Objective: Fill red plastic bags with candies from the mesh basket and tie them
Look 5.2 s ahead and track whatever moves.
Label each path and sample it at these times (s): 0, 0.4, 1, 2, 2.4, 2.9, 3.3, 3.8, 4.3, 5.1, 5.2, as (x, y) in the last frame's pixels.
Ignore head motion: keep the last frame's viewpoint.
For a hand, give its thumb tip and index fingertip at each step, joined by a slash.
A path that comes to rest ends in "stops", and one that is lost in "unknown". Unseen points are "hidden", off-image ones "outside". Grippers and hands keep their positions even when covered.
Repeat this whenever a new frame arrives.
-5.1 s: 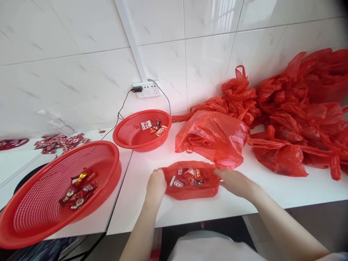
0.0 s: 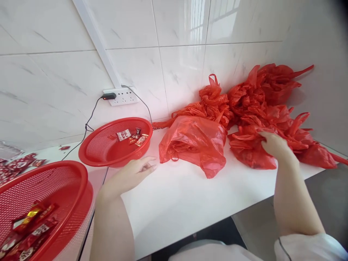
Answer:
red plastic bag: hidden hidden (184, 146) (161, 174) (149, 175) (149, 167) (151, 160) (168, 173) (161, 178) (158, 186) (159, 187)
left hand: (157, 166)/(159, 160) (160, 167)/(161, 163) (160, 166)/(161, 161) (154, 155)/(163, 158) (154, 161)/(150, 168) (154, 160)/(149, 160) (155, 158)/(151, 154) (158, 167)/(159, 168) (161, 184)/(161, 175) (156, 202)/(153, 178) (156, 201)/(150, 179)
right hand: (267, 140)/(258, 133) (204, 149)/(195, 148) (185, 140)/(188, 144) (190, 130)/(195, 135) (192, 130)/(193, 141) (169, 156)/(170, 155) (171, 155)/(173, 156) (173, 163)/(168, 156) (172, 166)/(169, 166) (169, 188)/(164, 174) (174, 194)/(164, 172)

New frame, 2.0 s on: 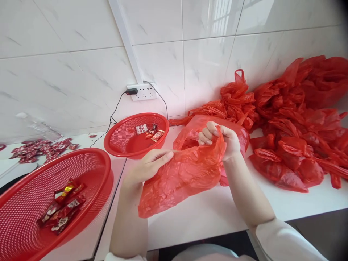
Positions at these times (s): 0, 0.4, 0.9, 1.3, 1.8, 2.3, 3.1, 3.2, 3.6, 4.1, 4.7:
red plastic bag: (184, 174) (172, 174) (171, 164) (174, 158) (187, 173) (177, 176) (173, 183) (174, 184) (175, 182) (175, 183) (185, 188)
red mesh basket: (136, 136) (136, 136) (136, 136) (136, 136) (136, 136) (136, 136) (136, 136) (136, 136) (136, 136) (143, 129) (164, 119)
white candy packet with red print: (141, 129) (141, 129) (141, 129) (141, 129) (141, 129) (141, 129) (141, 129) (141, 129) (141, 129) (146, 113) (176, 140)
orange-red candy packet: (157, 136) (157, 136) (157, 136) (157, 136) (157, 136) (157, 136) (157, 136) (157, 136) (157, 136) (162, 131) (169, 136)
dark red wrapped candy: hidden hidden hidden hidden hidden hidden hidden hidden hidden (160, 119) (182, 137)
red and white wrapped candy: hidden hidden hidden hidden hidden hidden hidden hidden hidden (155, 144) (167, 151)
left hand: (174, 153)/(182, 156) (173, 159)/(168, 164) (173, 157)/(168, 156) (173, 155)/(170, 150) (176, 165)/(177, 166) (176, 181)/(175, 172) (169, 197)/(167, 173) (169, 196)/(164, 173) (147, 152)/(153, 159) (149, 158)/(149, 156) (164, 163)/(166, 156)
right hand: (214, 130)/(219, 136) (218, 130)/(217, 143) (189, 155)/(189, 154) (191, 155)/(193, 155) (189, 161)/(185, 153) (188, 164)/(184, 163) (182, 186)/(178, 170) (187, 192)/(178, 168) (191, 176)/(182, 165) (185, 172)/(177, 163) (173, 172)/(169, 145)

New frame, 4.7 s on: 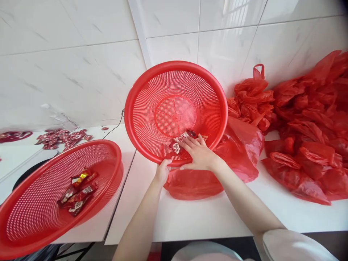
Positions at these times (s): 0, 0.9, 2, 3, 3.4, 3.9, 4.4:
red mesh basket: (176, 115) (165, 114) (183, 117) (166, 113) (184, 116) (167, 118) (161, 110)
white candy packet with red print: (185, 137) (192, 163) (192, 186) stops
orange-red candy packet: (178, 132) (189, 142) (202, 198) stops
dark red wrapped candy: (191, 134) (180, 138) (191, 147) (200, 169) (202, 177) (202, 177) hidden
red and white wrapped candy: (176, 147) (168, 147) (180, 149) (175, 146) (185, 153) (196, 161) (203, 176)
right hand: (181, 168)/(178, 141) (194, 167)/(187, 164) (191, 150)/(188, 148) (198, 162)/(195, 160) (186, 172)/(178, 153) (198, 158)/(188, 163) (197, 135)/(193, 138)

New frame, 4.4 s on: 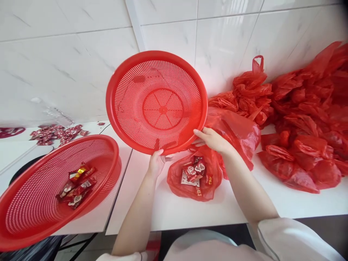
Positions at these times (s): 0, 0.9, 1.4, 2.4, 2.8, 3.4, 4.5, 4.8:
red plastic bag: (194, 178) (194, 178) (194, 178) (195, 185) (197, 178) (186, 176) (186, 160) (185, 168)
red mesh basket: (157, 104) (148, 97) (57, 205) (53, 196) stops
red mesh basket: (60, 187) (101, 166) (141, 126) stops
white candy packet with red print: (189, 178) (189, 178) (189, 178) (189, 178) (186, 176) (178, 174) hidden hidden
red and white wrapped candy: (200, 167) (200, 167) (200, 167) (200, 167) (198, 170) (191, 167) hidden hidden
left hand: (164, 150)/(168, 148) (160, 147)/(158, 146) (157, 144)/(155, 139) (173, 166)/(164, 165) (163, 166)/(162, 172) (168, 171)/(158, 171) (151, 140)/(160, 135) (165, 145)/(171, 147)
right hand: (194, 129)/(190, 132) (199, 133)/(191, 132) (135, 194)/(131, 198) (197, 156)/(199, 150) (214, 142)/(216, 150) (203, 147)/(202, 149) (204, 138)/(206, 146) (190, 164)/(188, 167)

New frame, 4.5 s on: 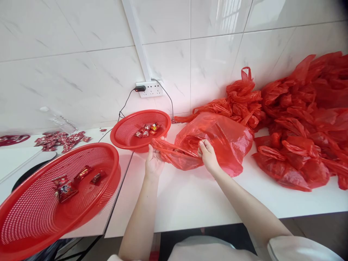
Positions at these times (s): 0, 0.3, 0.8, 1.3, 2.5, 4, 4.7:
red plastic bag: (181, 157) (180, 164) (192, 176) (193, 177) (190, 168) (187, 171) (186, 158)
left hand: (151, 143)/(159, 138) (163, 147)/(169, 149) (195, 167)/(195, 160) (193, 167)/(194, 164) (180, 153)/(180, 162) (183, 159)/(189, 164) (170, 155)/(170, 165)
right hand: (200, 140)/(202, 147) (187, 165)/(185, 169) (185, 163)/(175, 163) (184, 162)/(175, 157) (196, 152)/(193, 154) (191, 162)/(184, 158) (203, 152)/(203, 155)

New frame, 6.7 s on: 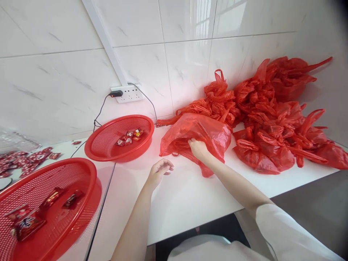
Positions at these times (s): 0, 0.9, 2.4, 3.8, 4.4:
red plastic bag: (186, 146) (173, 165) (152, 184) (156, 181) (158, 173)
left hand: (171, 166)/(171, 167) (176, 170)/(167, 166) (139, 177)/(140, 177) (151, 169)/(152, 172) (130, 158)/(131, 156)
right hand: (190, 147)/(186, 145) (183, 140)/(176, 152) (161, 186)/(154, 191) unknown

